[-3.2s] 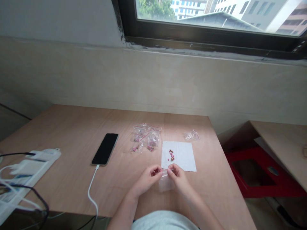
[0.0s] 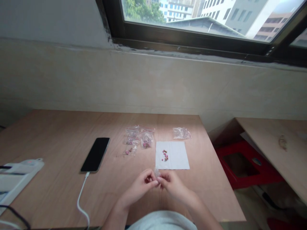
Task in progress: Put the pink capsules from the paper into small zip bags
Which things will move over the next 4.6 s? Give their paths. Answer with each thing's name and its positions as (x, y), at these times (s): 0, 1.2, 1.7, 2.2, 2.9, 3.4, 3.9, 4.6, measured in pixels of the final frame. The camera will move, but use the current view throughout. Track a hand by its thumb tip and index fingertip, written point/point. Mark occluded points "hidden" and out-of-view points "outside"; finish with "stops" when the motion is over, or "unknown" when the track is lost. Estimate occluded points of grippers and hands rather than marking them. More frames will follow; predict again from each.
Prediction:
small clear zip bag: (156, 176) (157, 176) (158, 177) (158, 171) (161, 159) (162, 156) (164, 154) (166, 155)
left hand: (159, 181)/(155, 184) (157, 176)/(161, 172) (155, 177)/(160, 171) (158, 177)/(156, 161) (157, 163)/(154, 154) (159, 162)/(156, 152) (162, 159)/(158, 149) (163, 157)/(161, 148)
right hand: (155, 179)/(157, 186) (158, 180)/(158, 184) (163, 175)/(166, 180) (165, 166)/(168, 175) (169, 159)/(169, 161) (170, 156)/(170, 159) stops

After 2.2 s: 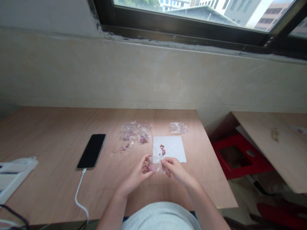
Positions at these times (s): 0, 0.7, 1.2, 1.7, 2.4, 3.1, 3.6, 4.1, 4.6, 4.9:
small clear zip bag: (154, 166) (158, 154) (159, 151) (160, 149) (163, 150) (159, 155) (145, 180) (153, 176) (151, 175) (150, 177)
left hand: (155, 171)/(153, 156) (154, 158)/(151, 149) (156, 157)/(153, 147) (158, 154)/(155, 144) (160, 152)/(157, 144) (154, 165)/(151, 154) (145, 167)/(146, 165) (146, 169)/(148, 171) stops
right hand: (161, 161)/(165, 169) (165, 154)/(166, 156) (167, 151)/(167, 154) (167, 150)/(167, 153) (168, 150)/(167, 154) (168, 153)/(169, 153) (156, 168)/(152, 164) (156, 165)/(156, 164) (156, 167)/(157, 169) (154, 169)/(155, 168)

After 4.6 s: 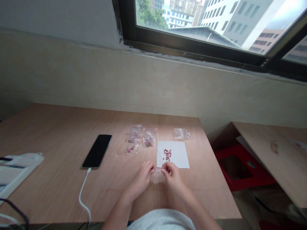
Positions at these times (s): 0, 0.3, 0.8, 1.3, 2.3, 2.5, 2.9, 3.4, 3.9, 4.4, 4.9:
small clear zip bag: (158, 176) (157, 178) (160, 180) (164, 177) (181, 129) (179, 124) stops
small clear zip bag: (129, 149) (129, 149) (129, 149) (129, 149) (129, 149) (129, 149) (131, 150) (147, 162) (158, 170) (159, 178) (158, 180)
left hand: (154, 169)/(155, 174) (154, 169)/(155, 174) (160, 170)/(160, 175) (158, 168)/(158, 173) (148, 163)/(148, 166) (142, 160)/(142, 159) (133, 151)/(130, 145) (144, 165)/(145, 164) (153, 177)/(157, 174) (163, 174)/(163, 181) (160, 173)/(158, 183)
right hand: (162, 169)/(163, 171) (160, 171)/(160, 171) (161, 171)/(161, 172) (164, 168)/(165, 169) (186, 136)/(186, 135) (183, 142)/(184, 140) (178, 157)/(178, 157) (170, 159)/(170, 166) (168, 163)/(168, 169) (160, 167)/(164, 174) (159, 171)/(161, 174)

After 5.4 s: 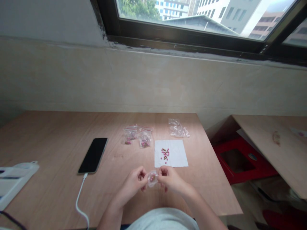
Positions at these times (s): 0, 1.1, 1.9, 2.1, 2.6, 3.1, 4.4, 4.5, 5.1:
small clear zip bag: (153, 179) (152, 182) (153, 177) (153, 176) (151, 170) (151, 162) (157, 155) stops
left hand: (152, 175)/(147, 180) (150, 181)/(152, 178) (155, 188)/(158, 166) (155, 185)/(157, 168) (152, 175)/(149, 165) (153, 168)/(149, 160) (152, 152)/(150, 148) (151, 151)/(149, 149) (152, 152)/(149, 155)
right hand: (157, 178)/(160, 178) (158, 183)/(162, 182) (160, 174)/(163, 176) (161, 172)/(164, 173) (163, 165)/(165, 165) (161, 164)/(160, 165) (165, 158)/(164, 159) stops

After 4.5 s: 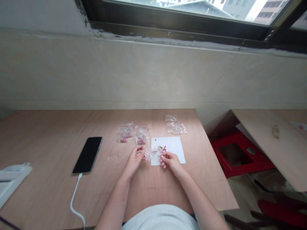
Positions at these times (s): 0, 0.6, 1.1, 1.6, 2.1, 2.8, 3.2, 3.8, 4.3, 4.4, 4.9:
left hand: (146, 150)/(145, 147) (147, 151)/(145, 154) (148, 150)/(146, 153) (147, 151)/(147, 151) (148, 150)/(146, 153) (148, 152)/(146, 153) (147, 149)/(145, 154) (148, 150)/(146, 153) (149, 151)/(146, 152) (147, 151)/(145, 152) (143, 153)/(141, 154)
right hand: (161, 157)/(160, 157) (161, 157)/(160, 157) (162, 157)/(161, 157) (162, 157)/(161, 157) (162, 157)/(161, 157) (163, 157)/(161, 157) (163, 158)/(161, 157) (163, 158)/(161, 158) (165, 157)/(163, 156) (175, 152)/(173, 150) (188, 148)/(188, 144)

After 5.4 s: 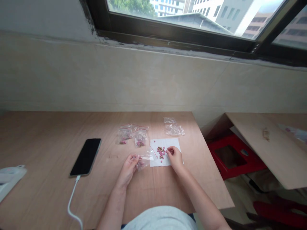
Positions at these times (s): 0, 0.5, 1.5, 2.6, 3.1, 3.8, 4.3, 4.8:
small clear zip bag: (146, 158) (153, 165) (150, 182) (150, 178) (170, 131) stops
zip bag with pink capsules: (141, 138) (141, 138) (141, 138) (141, 138) (141, 138) (141, 138) (139, 139) (141, 149)
left hand: (141, 157)/(138, 158) (147, 170)/(144, 168) (148, 169)/(147, 173) (146, 170)/(144, 174) (143, 167)/(143, 166) (136, 154)/(138, 151) (133, 137)/(134, 132) (134, 149)/(133, 150)
right hand: (167, 151)/(168, 151) (160, 155)/(161, 159) (153, 171)/(154, 170) (156, 167)/(159, 168) (173, 133)/(172, 136) (174, 139)/(172, 135) (172, 139)/(171, 132) (159, 154)/(157, 153)

